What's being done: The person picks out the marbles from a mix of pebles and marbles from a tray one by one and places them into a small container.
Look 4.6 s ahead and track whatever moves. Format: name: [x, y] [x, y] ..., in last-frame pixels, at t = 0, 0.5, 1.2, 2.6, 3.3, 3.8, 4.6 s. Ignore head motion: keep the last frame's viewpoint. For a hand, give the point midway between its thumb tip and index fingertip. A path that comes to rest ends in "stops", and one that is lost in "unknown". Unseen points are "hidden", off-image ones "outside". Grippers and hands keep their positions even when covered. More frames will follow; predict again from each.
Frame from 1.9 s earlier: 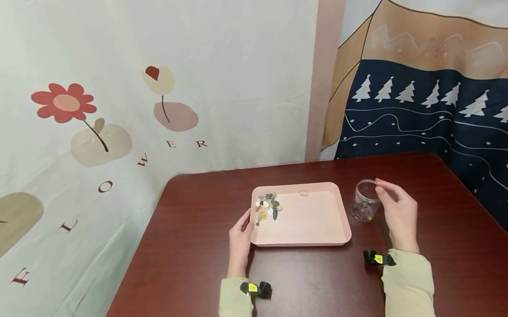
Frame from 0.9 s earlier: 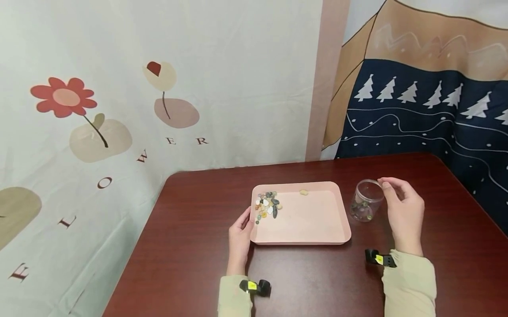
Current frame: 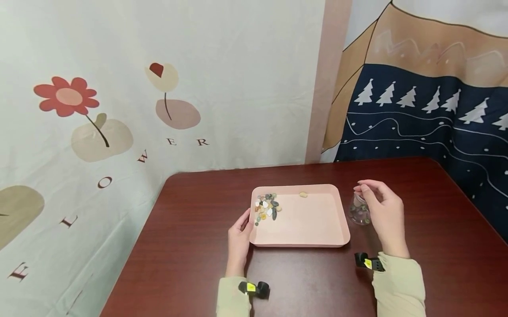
right hand: [355, 184] [318, 191] [288, 185] [267, 197] [268, 202] [268, 202] [273, 196]

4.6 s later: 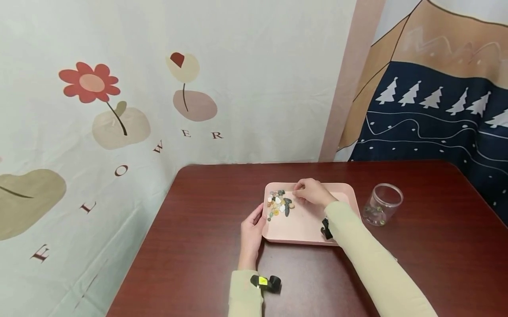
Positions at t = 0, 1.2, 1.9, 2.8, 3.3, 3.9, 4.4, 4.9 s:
dark green glass marble: [294, 193] [303, 186] [315, 192] [323, 194] [328, 194] [339, 194] [351, 190] [357, 188]
right hand: [287, 193] [297, 188] [310, 194] [318, 197] [324, 196] [335, 194] [347, 191] [353, 190]

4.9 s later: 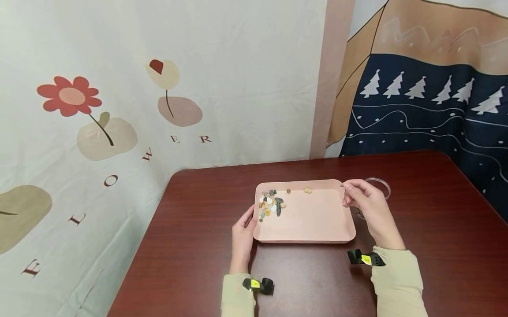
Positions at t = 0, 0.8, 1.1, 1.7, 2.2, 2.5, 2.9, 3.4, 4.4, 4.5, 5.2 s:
dark green glass marble: [342, 185] [354, 182] [360, 180] [372, 178] [379, 178] [384, 180] [388, 182] [388, 181] [383, 182] [381, 184] [381, 186]
right hand: [338, 187] [352, 184] [356, 183] [368, 182] [375, 181] [382, 180] [385, 181] [385, 181] [380, 183] [380, 184] [377, 186]

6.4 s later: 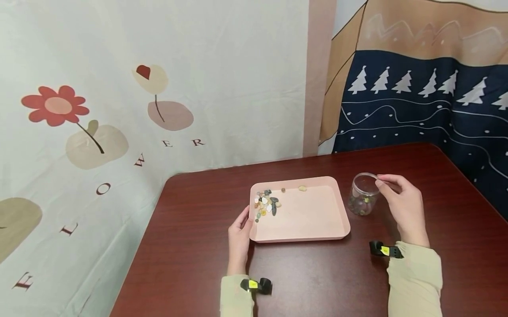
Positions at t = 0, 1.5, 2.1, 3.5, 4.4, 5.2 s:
right hand: [373, 179] [374, 174] [362, 175] [318, 182] [297, 191] [287, 183]

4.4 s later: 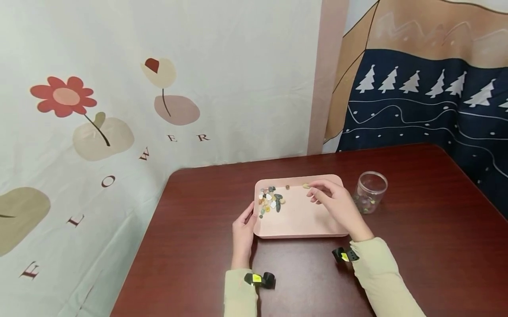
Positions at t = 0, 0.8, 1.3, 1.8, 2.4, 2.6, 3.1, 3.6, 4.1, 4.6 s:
right hand: [304, 188] [293, 180] [287, 181] [284, 180] [281, 184] [279, 186] [280, 188] [282, 190] [285, 196] [291, 192]

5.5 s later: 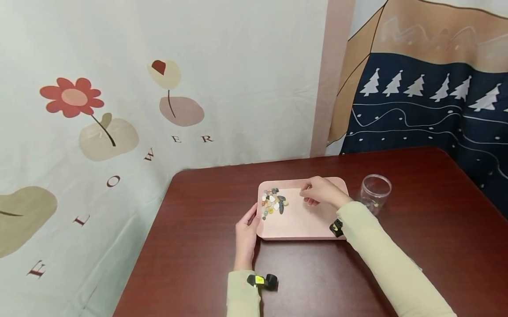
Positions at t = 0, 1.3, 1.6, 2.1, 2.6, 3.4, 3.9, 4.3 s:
brown glass marble: [302, 189] [305, 191] [307, 190] [309, 190] [314, 190] [332, 182] [346, 179] [357, 176]
right hand: [294, 195] [300, 193] [302, 193] [305, 193] [309, 191] [326, 184] [340, 179] [353, 176]

